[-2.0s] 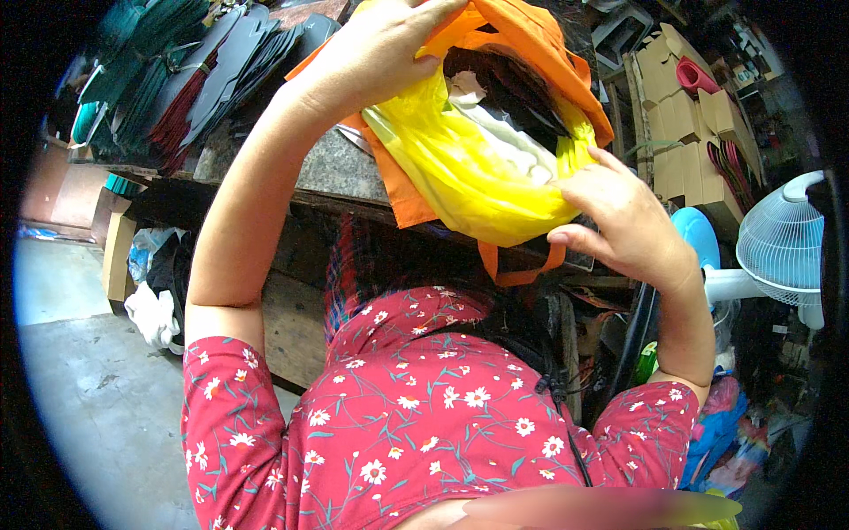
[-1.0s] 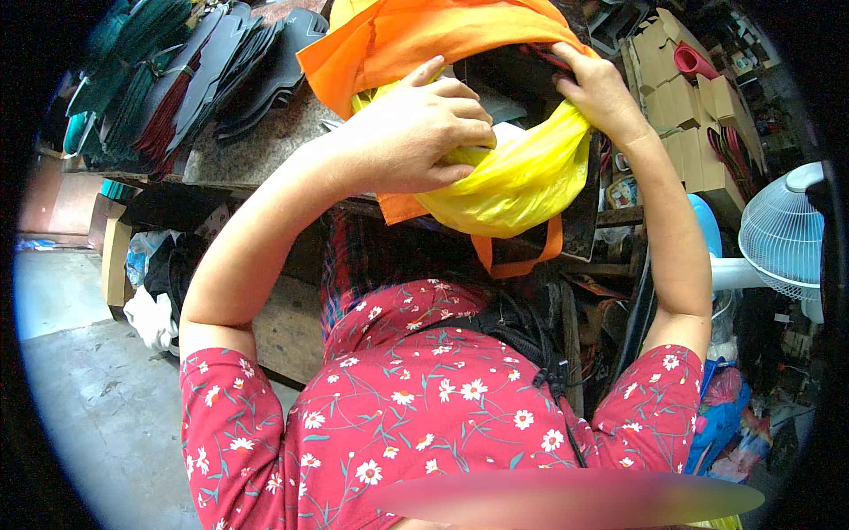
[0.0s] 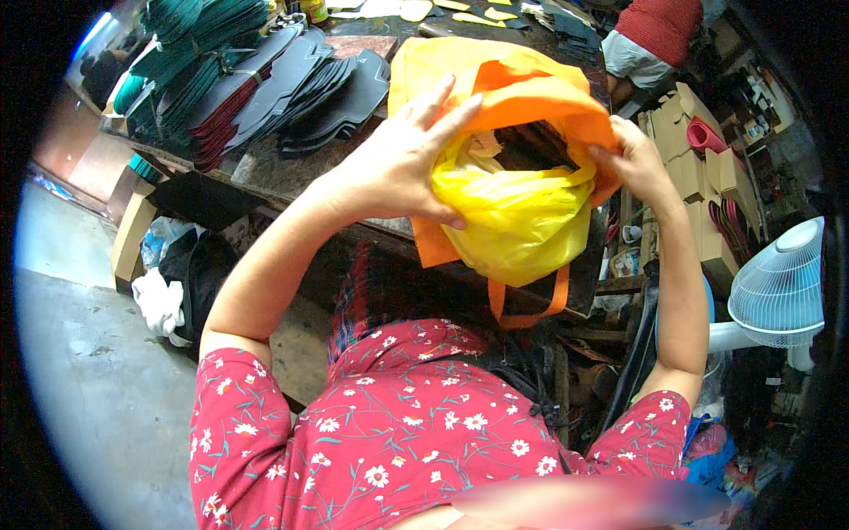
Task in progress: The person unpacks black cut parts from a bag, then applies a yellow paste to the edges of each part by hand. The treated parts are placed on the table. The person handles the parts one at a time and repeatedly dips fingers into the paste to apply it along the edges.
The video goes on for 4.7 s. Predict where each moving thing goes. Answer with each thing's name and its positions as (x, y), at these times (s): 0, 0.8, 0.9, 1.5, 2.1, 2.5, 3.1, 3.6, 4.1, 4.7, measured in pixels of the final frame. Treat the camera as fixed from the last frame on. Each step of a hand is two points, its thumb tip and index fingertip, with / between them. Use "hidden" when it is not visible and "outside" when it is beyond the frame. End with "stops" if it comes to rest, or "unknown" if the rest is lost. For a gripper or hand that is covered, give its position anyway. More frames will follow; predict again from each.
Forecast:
orange tote bag: (497, 99) (555, 107) (547, 100) (589, 60) (232, 327) (216, 353) (261, 349) (247, 366) stops
yellow plastic bag: (511, 212) (618, 100) (613, 97) outside (256, 128) (119, 428) (252, 359) (275, 403) (275, 403) hidden
blue-handled scissors: hidden (440, 232) (440, 232) (440, 232) (440, 232) (440, 232) (457, 221) (481, 168) (516, 175) (497, 239)
left hand: (457, 196)/(472, 85) (630, 75)/outside (616, 121)/(569, 7) (581, 17)/outside (122, 61)/(149, 41) (112, 358)/(124, 343) (245, 344)/(245, 339) (249, 363)/(235, 333) (496, 199)/(516, 147) (437, 200)/(455, 149)
right hand: (591, 158)/(587, 128) (643, 63)/(649, 55) (629, 44)/(638, 26) (663, 144)/(689, 101) (462, 205)/(447, 160) (478, 222)/(461, 177) (492, 242)/(472, 183) (505, 191)/(485, 161) (545, 184)/(556, 144) (536, 367)/(551, 316)

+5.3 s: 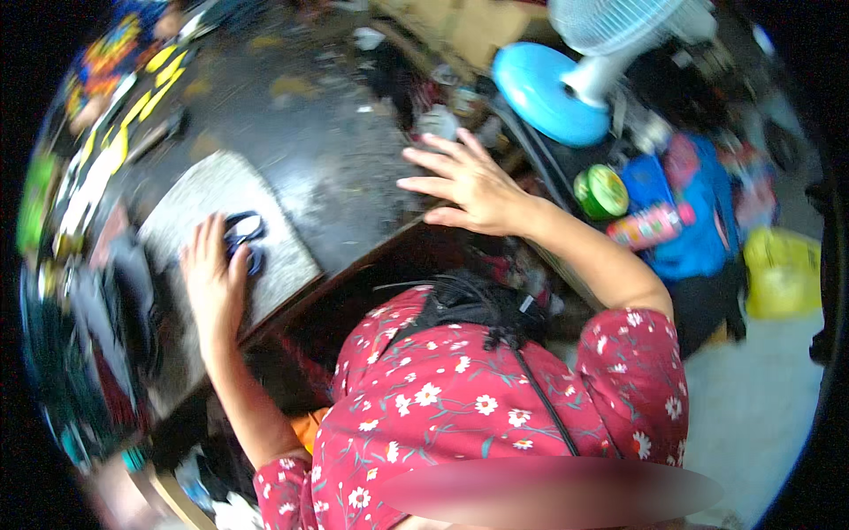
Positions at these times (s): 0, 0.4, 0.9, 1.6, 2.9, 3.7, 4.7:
blue fabric bag: (698, 212) (698, 212) (698, 212) (698, 212) (727, 228) (733, 243) (736, 212)
left hand: (240, 247)/(217, 214) (275, 233)/(238, 198) (285, 227)/(257, 197) (253, 232)/(237, 202) (244, 241)/(227, 210) (226, 253)/(211, 224) (238, 248)/(222, 217)
right hand: (428, 224)/(405, 187) (378, 214)/(338, 180) (382, 202)/(346, 173) (573, 242)/(555, 204) (728, 259)/(733, 240) (713, 305)/(736, 285) (733, 212)/(750, 191)

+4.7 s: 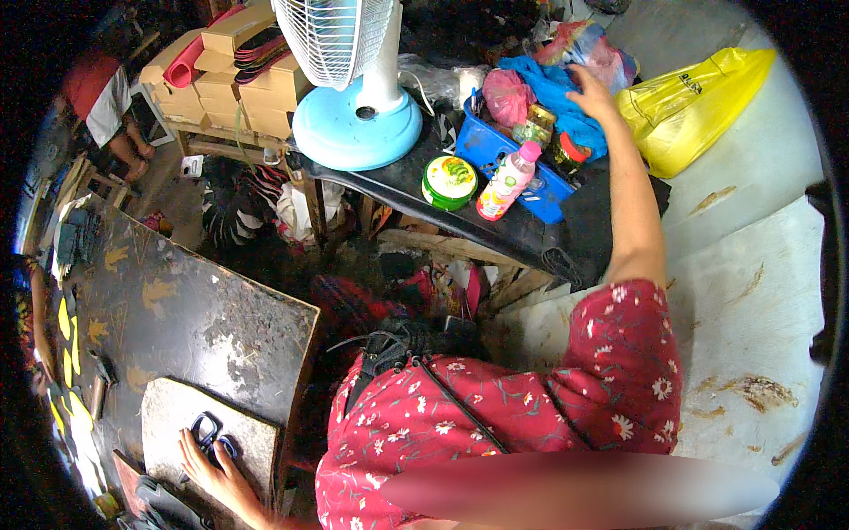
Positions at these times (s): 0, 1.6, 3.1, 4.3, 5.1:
large pile of black cut parts: (162, 506) (162, 506) (162, 506) (156, 483) (163, 501)
left hand: (213, 445)/(184, 431) (226, 520)/(187, 513) unknown

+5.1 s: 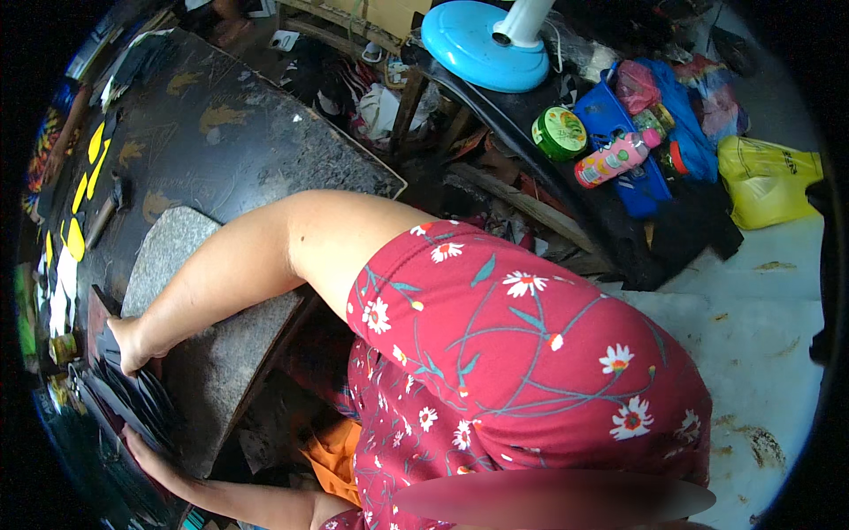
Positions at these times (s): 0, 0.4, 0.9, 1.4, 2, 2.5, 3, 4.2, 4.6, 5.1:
large pile of black cut parts: (133, 395) (132, 400) (149, 326) (138, 307) (147, 305) (135, 276) (138, 339) (152, 431) stops
left hand: (125, 428)/(123, 416) (135, 421)/(132, 407) (143, 350)/(132, 365) (154, 298)/(125, 322) (139, 281)/(123, 310) (144, 268)/(111, 302) (133, 270)/(108, 297) (288, 498)/(260, 496) (299, 487)/(283, 484) (309, 468)/(301, 461)
right hand: (134, 379)/(115, 325) (130, 400)/(99, 336) (134, 318)/(114, 288) (136, 251)/(129, 244) (140, 206)/(134, 195) (146, 139)/(158, 144) unknown

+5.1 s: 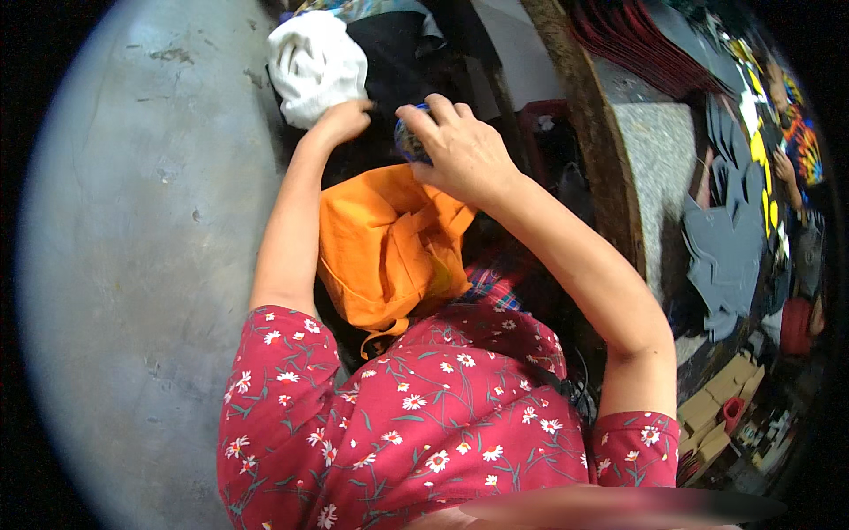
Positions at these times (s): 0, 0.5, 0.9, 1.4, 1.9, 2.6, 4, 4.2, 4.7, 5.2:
black cloth: (391, 60) (416, 60) stops
jar of yellow paste: (417, 135) (734, 308) (712, 300) (715, 281) (712, 297) (708, 294) (715, 273) (715, 275) (712, 281) (726, 322)
blue jar lid: (413, 132) (754, 327) (725, 299) (725, 279) (721, 292) (717, 289) hidden (719, 237) hidden hidden
left hand: (361, 116)/(370, 105) (366, 121)/(355, 91) (502, 83)/(516, 63) (643, 281)/(681, 263) (707, 309)/(731, 292) (704, 301)/(723, 293) (726, 225)/(728, 223) (716, 227)/(722, 234) (736, 290)/(737, 276) (635, 319)/(666, 303)
right hand: (420, 163)/(408, 113) (723, 325)/(779, 301) (713, 291)/(741, 295) (695, 274)/(719, 282) (684, 269)/(726, 278) (686, 261)/(708, 258) (686, 246)/(718, 263) (687, 246)/(717, 264) (690, 259)/(726, 274) (575, 364)/(605, 326)

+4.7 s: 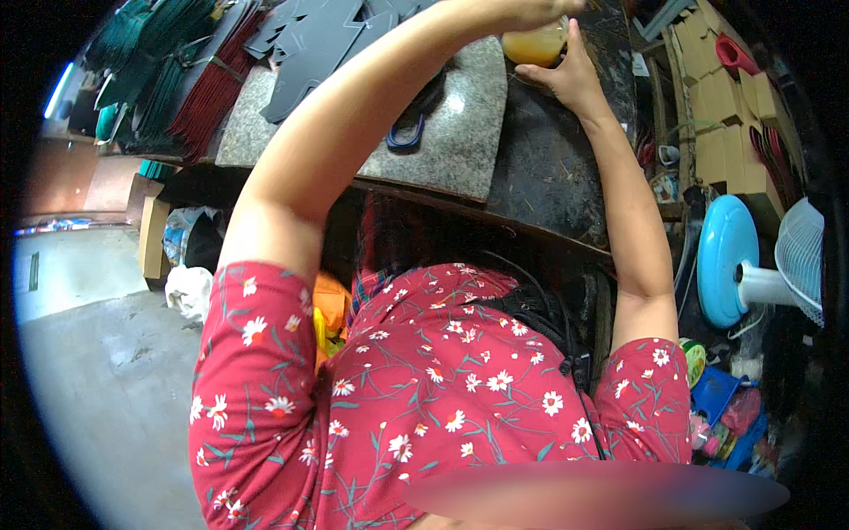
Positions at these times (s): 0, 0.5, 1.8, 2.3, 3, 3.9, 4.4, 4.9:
large pile of black cut parts: (325, 46) (325, 46) (357, 39) (367, 38) (350, 30) (355, 73) stops
small stack of black cut parts: hidden hidden hidden hidden (470, 43) (484, 142) (481, 139) (471, 94)
left hand: (572, 9)/(563, 2) (513, 175)/(517, 123) (399, 94)/(363, 25) (402, 80)/(376, 27) (413, 98)/(383, 66) (498, 141)/(500, 124) (442, 164)/(445, 117) (343, 114)/(388, 75)
right hand: (519, 60)/(564, 17) (521, 275)/(506, 214) (560, 57)/(607, 20) (454, 34)/(485, 8) (479, 43)/(491, 0) (512, 200)/(521, 97) (507, 162)/(502, 106) (524, 135)/(513, 105)

